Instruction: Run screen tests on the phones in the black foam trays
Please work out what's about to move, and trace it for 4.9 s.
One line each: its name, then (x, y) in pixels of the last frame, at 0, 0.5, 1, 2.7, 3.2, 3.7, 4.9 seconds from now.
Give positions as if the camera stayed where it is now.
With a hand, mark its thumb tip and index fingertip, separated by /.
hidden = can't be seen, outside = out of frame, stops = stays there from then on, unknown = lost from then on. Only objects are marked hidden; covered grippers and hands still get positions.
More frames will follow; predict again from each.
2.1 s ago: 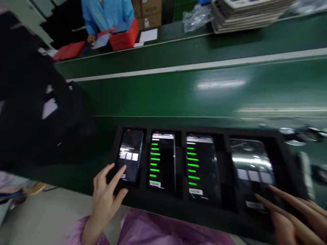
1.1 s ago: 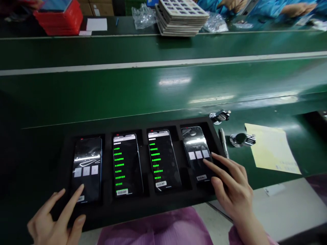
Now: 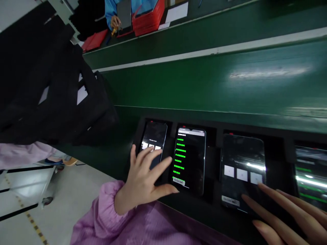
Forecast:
left hand: (177, 187)/(169, 158) (191, 199)/(180, 167) (194, 203)/(187, 170) (185, 180)/(179, 152) (182, 177)/(174, 151) (173, 144)/(173, 136) (145, 143)/(147, 132)

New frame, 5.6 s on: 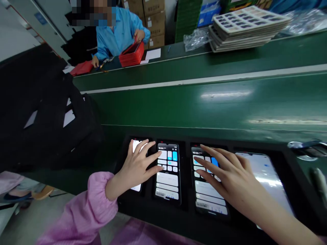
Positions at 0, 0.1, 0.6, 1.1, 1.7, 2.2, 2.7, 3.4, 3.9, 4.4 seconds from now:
black foam tray with four phones: (186, 177) (186, 177) (186, 177) (185, 121) (227, 101) stops
clear screen film with label: hidden hidden hidden (254, 192) (257, 197) outside (251, 212) (245, 164) (245, 162) (253, 185)
clear screen film with label: hidden hidden hidden (207, 183) (207, 183) (207, 183) (207, 183) (207, 183) (207, 183) (188, 215)
left hand: (162, 166)/(161, 153) (160, 166)/(161, 153) (150, 168)/(150, 151) (134, 130)/(127, 119) (196, 153)/(192, 154) outside (230, 177)/(240, 188) (202, 181)/(193, 164) (199, 151)/(194, 151) (177, 201)/(189, 214)
right hand: (201, 169)/(195, 157) (202, 169)/(196, 156) (217, 181)/(208, 162) (272, 147)/(278, 136) (240, 157)/(240, 161) unknown

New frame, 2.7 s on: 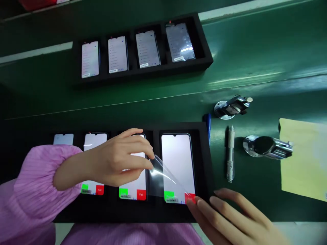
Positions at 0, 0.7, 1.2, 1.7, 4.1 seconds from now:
clear screen film with label: (169, 179) (172, 134) (171, 131) (176, 153) (176, 153)
clear screen film with label: (133, 187) (133, 187) (133, 187) (90, 214) (129, 150)
clear screen film with label: (95, 142) (95, 142) (95, 142) (95, 142) (94, 156)
left hand: (142, 157)/(150, 166) (124, 164)/(119, 148) (121, 131)/(118, 133) (76, 204)/(89, 214) (54, 136)/(61, 134)
right hand: (213, 219)/(189, 209) (183, 134)/(186, 136) (183, 138)/(186, 139) (148, 223)/(135, 212) (94, 177)/(98, 180)

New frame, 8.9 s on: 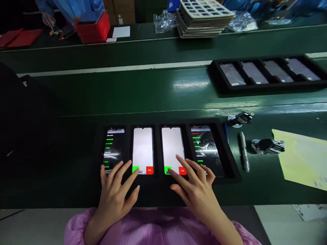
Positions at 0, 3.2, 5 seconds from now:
left hand: (133, 184)/(139, 171) (137, 172)/(138, 157) (107, 172)/(103, 161)
right hand: (177, 179)/(171, 172) (179, 170)/(178, 155) unknown

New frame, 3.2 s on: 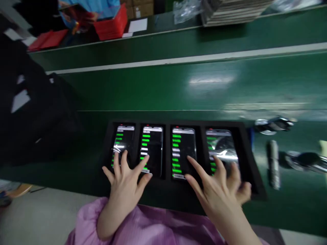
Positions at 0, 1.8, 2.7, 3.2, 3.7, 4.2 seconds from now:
left hand: (146, 170)/(148, 155) (118, 166)/(114, 155) (120, 172)/(120, 160) (120, 171)/(120, 160) (121, 163)/(119, 152) (150, 166)/(146, 150)

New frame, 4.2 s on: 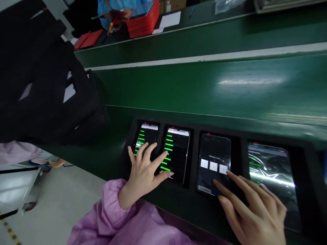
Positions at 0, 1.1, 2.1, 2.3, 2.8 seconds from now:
left hand: (170, 170)/(166, 153) (171, 179)/(170, 164) (170, 177)/(170, 164) (171, 177)/(170, 164) (162, 156)/(158, 140)
right hand: (220, 191)/(217, 182) (221, 190)/(215, 181) (255, 194)/(249, 177) (252, 192)/(245, 177) (263, 185)/(256, 170)

